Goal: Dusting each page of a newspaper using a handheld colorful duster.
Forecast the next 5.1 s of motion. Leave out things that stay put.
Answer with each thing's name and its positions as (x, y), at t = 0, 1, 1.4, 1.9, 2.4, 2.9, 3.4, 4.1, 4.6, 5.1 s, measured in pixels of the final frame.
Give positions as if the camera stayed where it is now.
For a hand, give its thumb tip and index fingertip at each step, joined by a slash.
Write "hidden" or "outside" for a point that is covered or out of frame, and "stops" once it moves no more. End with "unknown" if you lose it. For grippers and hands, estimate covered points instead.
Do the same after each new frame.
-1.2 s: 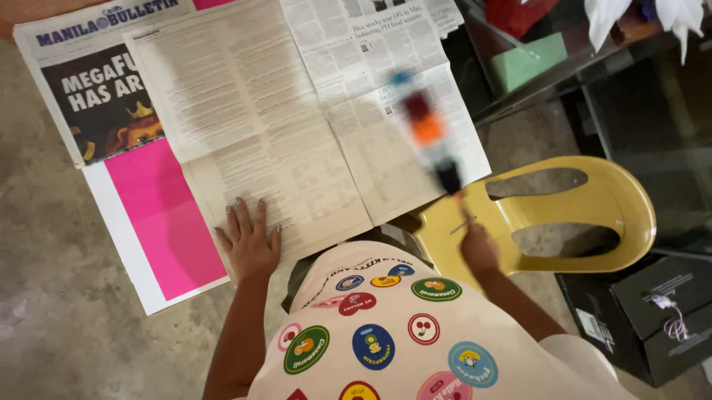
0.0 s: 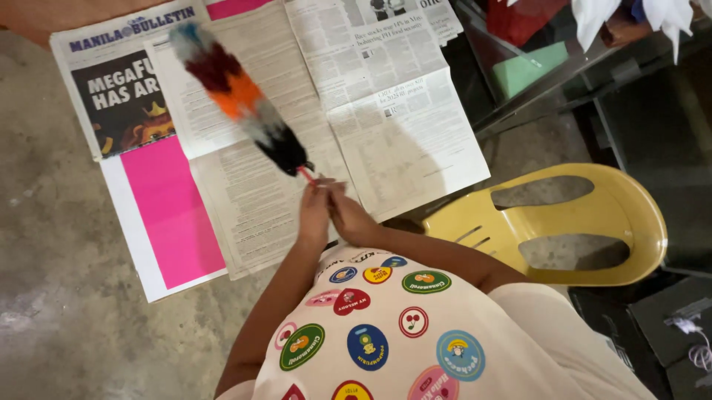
multicolored handheld duster: (251, 116) (160, 191) (160, 191) (160, 191) (160, 191) (162, 186) (305, 195) (239, 202) (300, 132) (274, 97)
left hand: (323, 187)/(326, 181) (270, 227)/(260, 214) (319, 223)/(306, 205) (270, 196)/(264, 190) (225, 238)/(217, 239) (200, 256)/(199, 262) (283, 272)/(281, 269) (242, 292)/(236, 279) (270, 208)/(269, 199) (254, 179)/(247, 165)
right hand: (332, 215)/(321, 183) (484, 163)/(490, 163) (422, 152)/(420, 151) (316, 203)/(304, 192) (357, 194)/(341, 176) (362, 194)/(344, 174) (363, 192)/(354, 170) (363, 191)/(354, 169) (365, 195)/(355, 172) (365, 199)/(355, 176)

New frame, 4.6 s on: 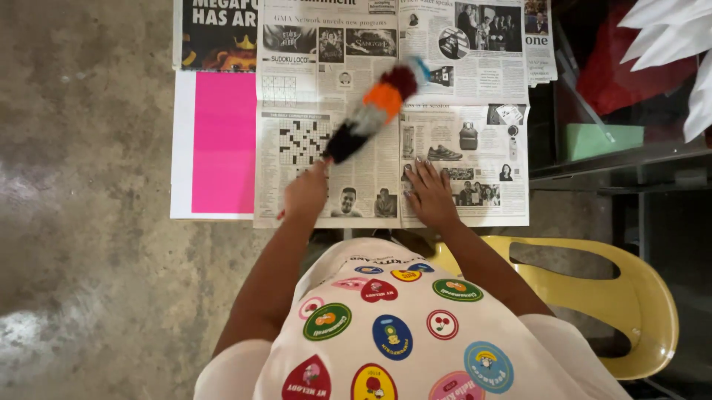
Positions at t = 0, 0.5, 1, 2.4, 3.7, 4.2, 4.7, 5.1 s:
multicolored handheld duster: (372, 113) (358, 72) (273, 39) (510, 89) (326, 78) (192, 116) (206, 111) (206, 111)
left hand: (314, 176)/(314, 167) (309, 144)/(305, 127) (279, 136)/(286, 142) (335, 193)/(335, 167) (365, 173)/(370, 165) (208, 192)/(204, 190) (291, 185)/(282, 161) (315, 197)/(307, 170)
right hand: (407, 194)/(405, 169) (405, 198)/(404, 172) (398, 192)/(398, 167) (486, 187)/(493, 169) (381, 199)/(385, 167) (507, 195)/(524, 190) (512, 194)/(526, 195) (511, 190)/(519, 191)

